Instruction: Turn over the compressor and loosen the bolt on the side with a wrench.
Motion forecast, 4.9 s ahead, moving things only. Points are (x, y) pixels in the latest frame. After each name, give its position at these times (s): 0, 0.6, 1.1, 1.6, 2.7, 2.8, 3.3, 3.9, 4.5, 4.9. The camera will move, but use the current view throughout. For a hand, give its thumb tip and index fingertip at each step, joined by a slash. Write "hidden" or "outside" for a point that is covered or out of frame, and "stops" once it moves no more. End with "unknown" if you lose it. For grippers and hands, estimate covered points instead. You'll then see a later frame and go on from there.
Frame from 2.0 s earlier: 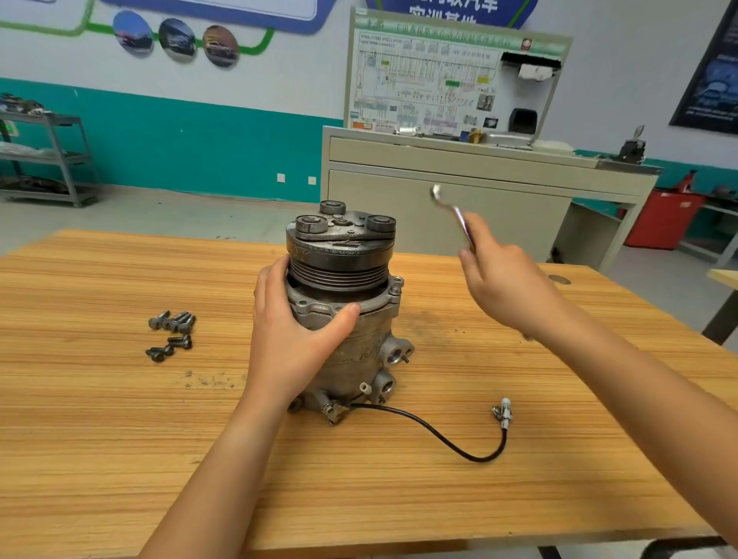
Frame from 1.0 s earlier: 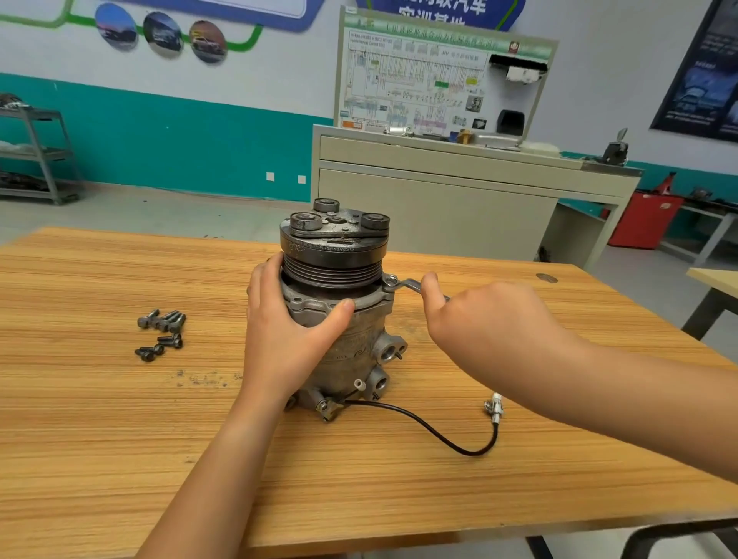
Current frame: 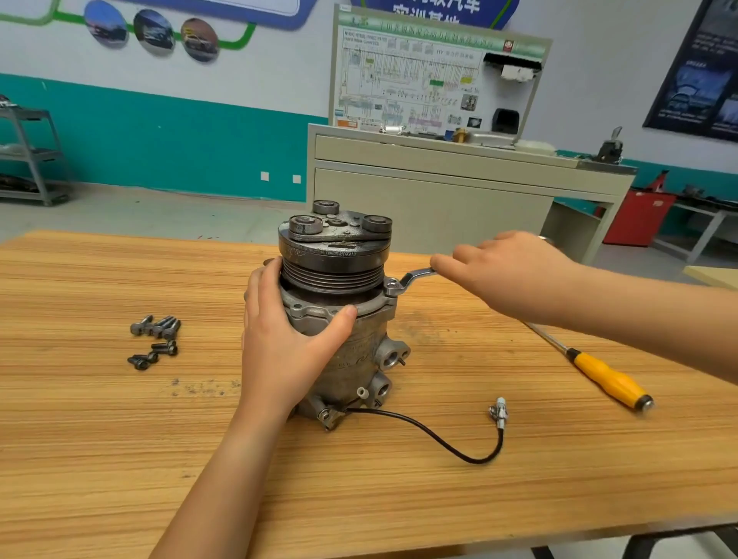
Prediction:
silver offset ring wrench: (470, 262) (476, 250) (485, 314) (478, 317) (455, 276) (474, 286) (480, 311) (472, 313) (461, 318) (466, 321)
right hand: (469, 272)/(430, 255) (449, 237)/(442, 222) (466, 302)/(433, 263) (464, 309)/(423, 256) (429, 266)/(426, 247) (449, 278)/(440, 250) (470, 303)/(430, 258) (457, 311)/(415, 258) (446, 329)/(420, 275) (467, 320)/(435, 273)

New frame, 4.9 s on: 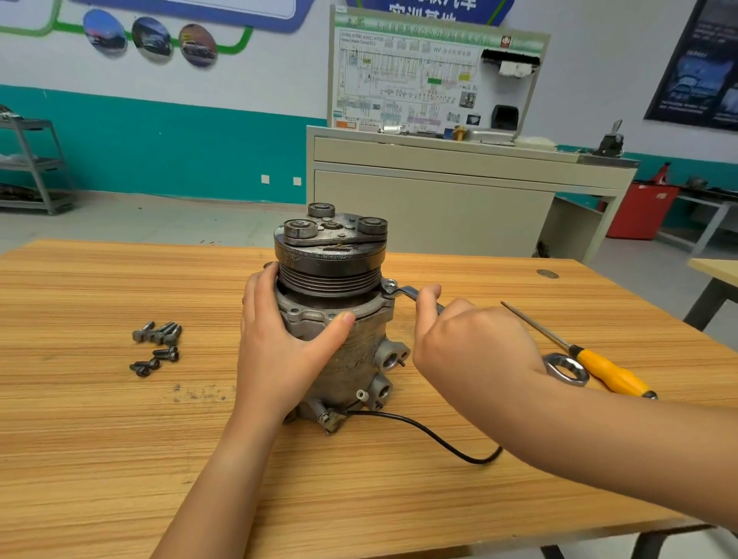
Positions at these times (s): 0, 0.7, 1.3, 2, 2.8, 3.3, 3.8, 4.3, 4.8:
silver offset ring wrench: (464, 322) (474, 276) (434, 243) (481, 334) (462, 339) (482, 338) (485, 322) (476, 323) (468, 271)
left hand: (348, 314)/(289, 254) (344, 319)/(287, 255) (298, 330)/(266, 272) (293, 335)/(264, 290) (295, 336)/(272, 292) (296, 335)/(272, 292) (296, 336)/(271, 292) (311, 325)/(247, 274) (358, 293)/(280, 238)
right hand: (465, 320)/(433, 274) (470, 278)/(413, 248) (417, 247)/(407, 236) (462, 330)/(458, 326) (439, 335)/(432, 303) (463, 322)/(429, 285) (491, 314)/(450, 283) (489, 324)/(441, 272) (483, 266)/(447, 255)

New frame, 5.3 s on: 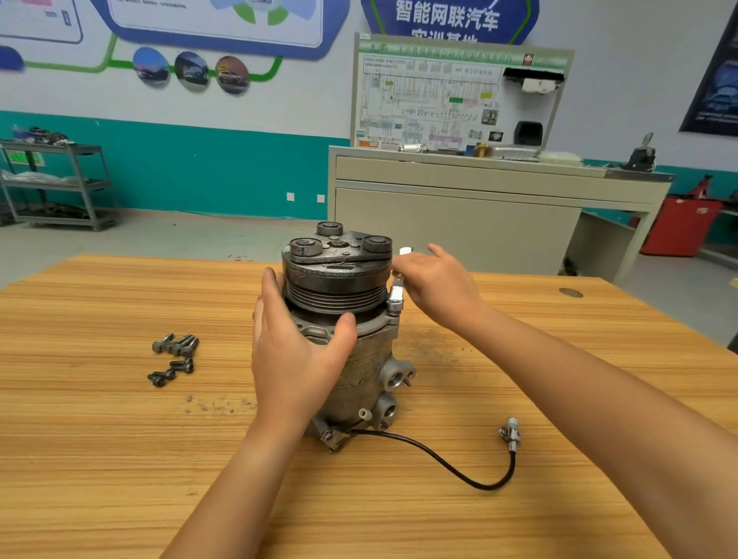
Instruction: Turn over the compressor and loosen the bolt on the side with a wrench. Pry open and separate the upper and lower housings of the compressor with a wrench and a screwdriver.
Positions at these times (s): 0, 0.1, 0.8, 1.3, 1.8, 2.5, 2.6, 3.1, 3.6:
metal compressor with pulley and cable: (339, 334) (339, 334) (339, 335) (337, 335) (336, 334) (335, 330) (335, 330) (335, 315) (338, 315)
silver offset ring wrench: (401, 275) (443, 264) (486, 339) (471, 333) (467, 335) (435, 349) (447, 348) (466, 313) (431, 322)
left hand: (352, 314)/(271, 260) (350, 311)/(278, 262) (346, 314)/(292, 270) (347, 314)/(291, 270) (346, 316)/(294, 272) (338, 309)/(299, 261) (340, 309)/(303, 261) (308, 281)/(313, 238) (298, 279)/(303, 254)
right hand: (405, 272)/(390, 260) (425, 252)/(419, 229) (498, 336)/(438, 280) (493, 336)/(429, 301) (488, 351)/(429, 335) (434, 375)/(400, 350) (437, 366)/(400, 348) (478, 313)/(463, 307) (412, 337)/(401, 335)

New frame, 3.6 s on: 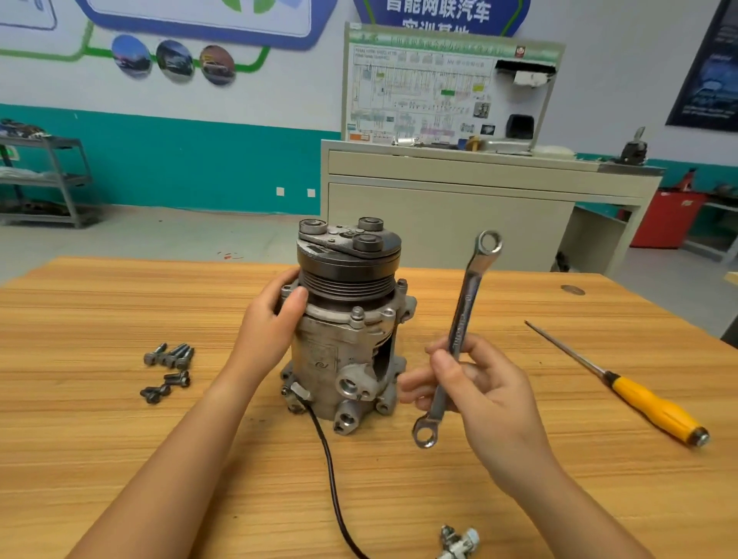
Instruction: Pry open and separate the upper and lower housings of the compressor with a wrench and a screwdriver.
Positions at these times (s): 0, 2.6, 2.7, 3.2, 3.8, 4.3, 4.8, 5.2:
metal compressor with pulley and cable: (346, 323) (358, 323) stops
silver offset ring wrench: (458, 337) hidden (316, 364) (348, 381) (216, 256) (239, 270) (246, 261) (217, 300)
right hand: (439, 355)/(423, 349) (406, 339)/(412, 326) (406, 339)/(417, 319) (406, 340)/(415, 320) (407, 340)/(415, 320) (406, 341)/(414, 323) (404, 340)/(416, 321) (404, 338)/(413, 317)

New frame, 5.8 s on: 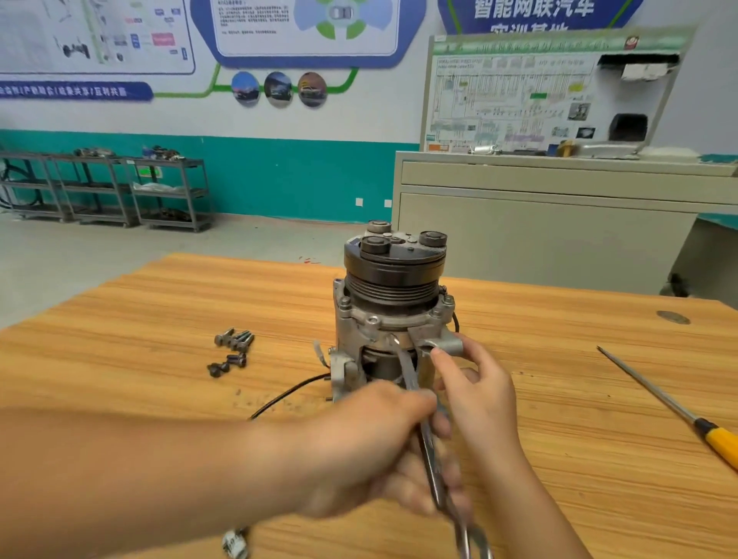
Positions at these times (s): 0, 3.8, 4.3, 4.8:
metal compressor with pulley and cable: (392, 325) (386, 310) stops
silver offset ring wrench: (424, 429) (397, 452) (368, 409) (466, 391)
left hand: (447, 406)/(458, 451) (421, 426)/(443, 454) (364, 367)/(382, 368) (348, 284)/(361, 288)
right hand: (431, 348)/(444, 330) (429, 353)/(444, 322) (474, 293)/(484, 279) (439, 379)/(443, 334)

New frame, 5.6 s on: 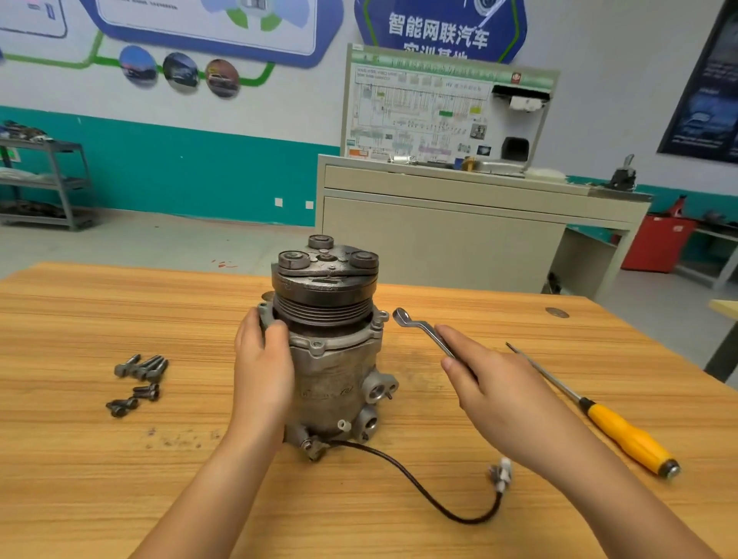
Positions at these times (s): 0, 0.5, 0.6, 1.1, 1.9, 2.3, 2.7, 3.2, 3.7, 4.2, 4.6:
silver offset ring wrench: (468, 369) (456, 348) (445, 352) (446, 293) (476, 343) (465, 342) (467, 329) (403, 288) (475, 337) (464, 344) (462, 335)
left hand: (272, 315)/(248, 296) (292, 319)/(248, 291) (292, 321)/(250, 291) (289, 324)/(254, 287) (301, 365)/(256, 312) (295, 363)/(257, 313) (291, 358)/(259, 311) (287, 363)/(262, 313) (291, 365)/(261, 313) (306, 376)/(274, 319) (300, 370)/(274, 320)
right hand: (435, 348)/(422, 303) (438, 339)/(412, 297) (428, 350)/(398, 285) (451, 302)/(412, 278) (450, 335)/(429, 298) (454, 339)/(413, 286) (424, 331)/(410, 296) (415, 299)/(401, 293) (450, 329)/(437, 309) (455, 334)/(421, 298) (423, 332)/(403, 288)

